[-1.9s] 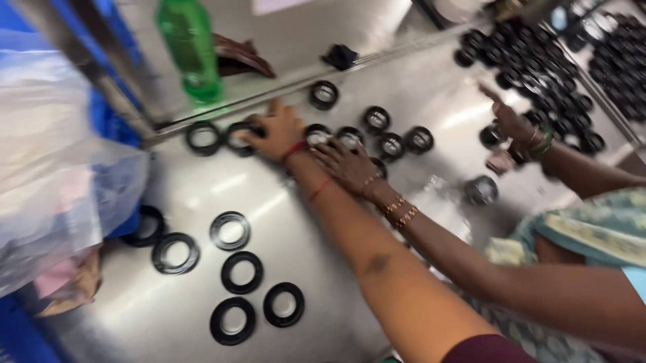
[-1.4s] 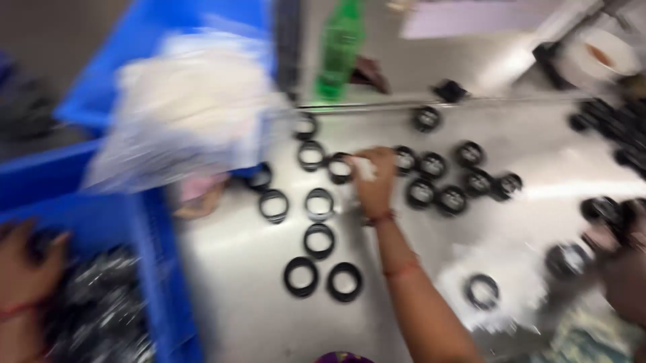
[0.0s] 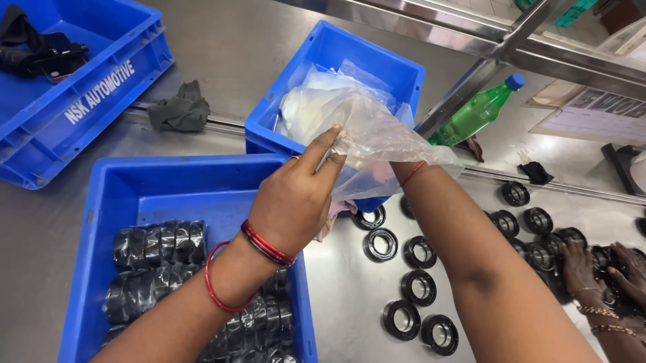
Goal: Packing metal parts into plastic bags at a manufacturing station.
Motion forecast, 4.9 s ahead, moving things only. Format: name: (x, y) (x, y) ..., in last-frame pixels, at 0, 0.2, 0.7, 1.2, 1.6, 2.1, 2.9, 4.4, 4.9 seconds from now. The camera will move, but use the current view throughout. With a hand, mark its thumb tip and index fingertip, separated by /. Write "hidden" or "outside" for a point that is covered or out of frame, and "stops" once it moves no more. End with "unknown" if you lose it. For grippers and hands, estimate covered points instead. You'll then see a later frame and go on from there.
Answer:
left hand: (325, 194)/(342, 146) (324, 182)/(342, 140) (326, 170)/(346, 139) (328, 168)/(351, 133) (329, 172)/(352, 140) (330, 158)/(356, 128) (327, 156)/(355, 126) (346, 331)/(351, 298) outside
right hand: (364, 130)/(348, 124) (361, 135)/(347, 129) (347, 124)/(338, 118) (353, 126)/(341, 116) (345, 123)/(338, 110) (355, 114)/(354, 107) (358, 154)/(355, 148) (455, 146)/(442, 145) (460, 138)/(453, 137)

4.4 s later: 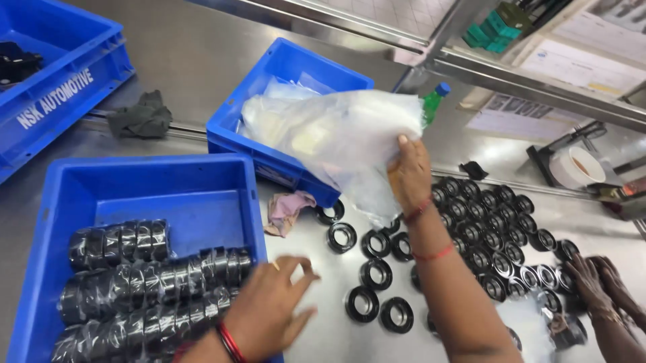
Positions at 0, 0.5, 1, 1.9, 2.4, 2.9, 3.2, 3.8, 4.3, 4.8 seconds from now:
large translucent plastic bag: (323, 136) (322, 138) (334, 156) (407, 204) stops
stack of small clear plastic bags: (376, 131) (376, 131) (397, 158) (371, 326) (372, 345) (365, 342) (362, 333) (360, 332) (358, 341) (368, 355)
left hand: (312, 311)/(314, 279) outside/(284, 360) (295, 351)/(278, 340) (363, 296)/(359, 280) (351, 307)/(350, 293) (338, 300)/(340, 287) (336, 294)/(337, 282) (333, 295)/(331, 281) (337, 302)/(325, 279) (330, 293)/(321, 291)
right hand: (401, 139)/(391, 139) (404, 131)/(398, 131) (438, 157)/(426, 145) (394, 292)/(375, 289) (398, 312)/(372, 299) (389, 310)/(360, 295) (385, 303)/(358, 290) (380, 301)/(354, 291) (367, 316)/(347, 296) (370, 319)/(349, 304)

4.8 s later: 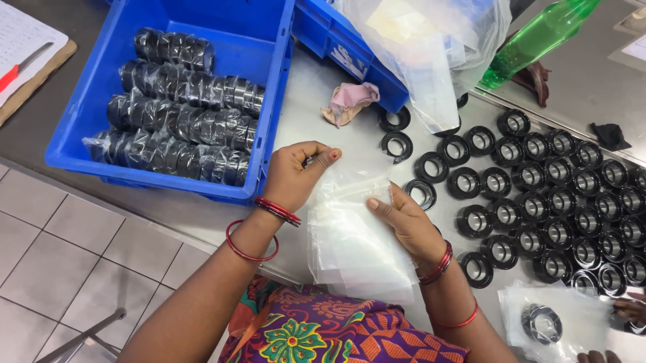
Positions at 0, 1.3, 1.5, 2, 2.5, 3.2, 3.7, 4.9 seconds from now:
stack of small clear plastic bags: (358, 230) (378, 204) (385, 205) (381, 213) (382, 211) (364, 212) (364, 222) (341, 214)
black metal ring: hidden hidden hidden hidden hidden (437, 236) (437, 236) (443, 224)
left hand: (339, 154)/(334, 157) (349, 200)/(328, 157) (341, 225)/(337, 167) (363, 238)/(361, 228) (355, 239)/(353, 209) (358, 182)/(354, 180) (376, 164)/(376, 181) (376, 208)/(371, 185)
right hand: (372, 200)/(360, 187) (392, 179)/(380, 166) (396, 177)/(384, 165) (387, 184)/(372, 172) (387, 187)/(373, 172) (385, 179)/(377, 185) (375, 183)/(377, 193) (432, 240)/(431, 234)

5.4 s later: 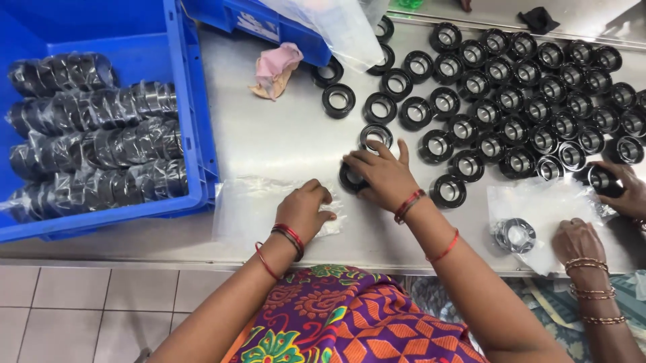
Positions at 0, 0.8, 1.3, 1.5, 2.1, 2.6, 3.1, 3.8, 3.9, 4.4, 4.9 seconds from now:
black metal ring: (354, 176) (387, 223) (385, 217) (375, 219) (349, 212) (340, 201) (344, 198) (349, 194) (354, 185) (312, 149) (312, 149)
small clear plastic bag: hidden hidden (324, 211) (324, 213) (332, 215) (335, 211) (366, 205) (341, 199) (352, 185) (312, 149) (312, 149)
left hand: (334, 213)/(331, 203) (341, 208)/(336, 206) (334, 208)/(334, 206) (335, 212)/(335, 212) (334, 206)/(337, 202) (333, 199)/(334, 194) (360, 191)/(359, 191) (329, 207)/(333, 199) (321, 199)/(320, 189) (317, 218)/(315, 211) (327, 209)/(327, 205)
right hand: (363, 199)/(347, 158) (377, 245)/(390, 204) (380, 236)/(390, 198) (378, 234)/(381, 200) (357, 216)/(363, 199) (343, 211)/(345, 196) (342, 217)/(350, 175) (356, 189)/(347, 191) (352, 192)/(356, 187) (370, 190)/(359, 172) (367, 202)/(366, 196)

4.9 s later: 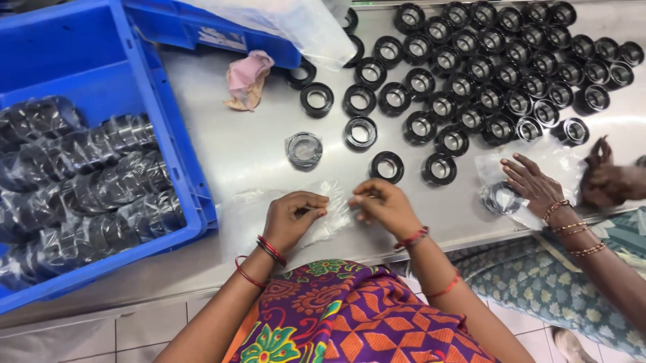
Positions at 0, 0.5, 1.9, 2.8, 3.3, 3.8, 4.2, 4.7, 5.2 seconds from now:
black metal ring: (386, 167) (390, 169) (332, 195) (303, 154) stops
black metal ring: (360, 132) (360, 132) (360, 132) (354, 136) (351, 204) (314, 208) (309, 199) (346, 192) (376, 174)
small clear plastic bag: (325, 209) (327, 211) (331, 208) (303, 154) stops
small clear plastic bag: hidden hidden hidden hidden (317, 213) (300, 217) (319, 199) (345, 204) (377, 175)
left hand: (322, 212)/(322, 207) (329, 214)/(326, 209) (320, 219)/(318, 214) (315, 201)/(307, 197) (321, 214)/(319, 208) (311, 209)/(307, 207) (317, 196)/(311, 195) (332, 225)/(332, 217) (319, 210)/(320, 202)
right hand: (359, 198)/(358, 193) (379, 189)/(393, 152) (341, 202)/(333, 196) (345, 159)/(372, 119) (363, 213)/(350, 171) (331, 225)/(329, 205) (357, 222)/(346, 163) (346, 197)/(344, 194) (366, 181)/(370, 173)

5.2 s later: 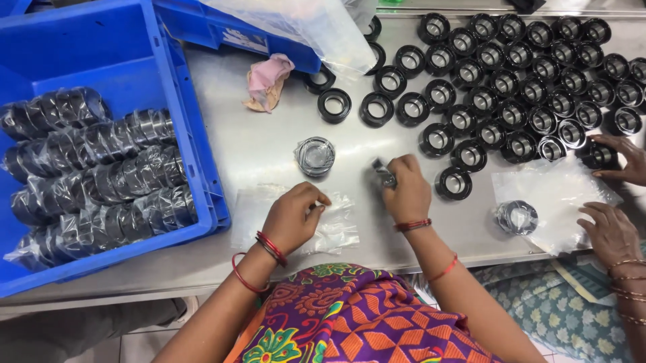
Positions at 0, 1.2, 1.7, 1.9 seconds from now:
black metal ring: (385, 174) (349, 161) stops
black metal ring: (376, 109) (352, 216) (334, 208) (348, 205)
small clear plastic bag: (385, 175) (349, 161) stops
small clear plastic bag: (323, 215) (330, 223) (334, 214) (356, 204)
left hand: (326, 209)/(328, 202) (335, 220)/(333, 215) (335, 215)/(332, 210) (342, 213)/(338, 211)
right hand: (375, 182)/(380, 174) (358, 223)/(359, 197) (352, 216)/(347, 199) (366, 229)/(357, 172)

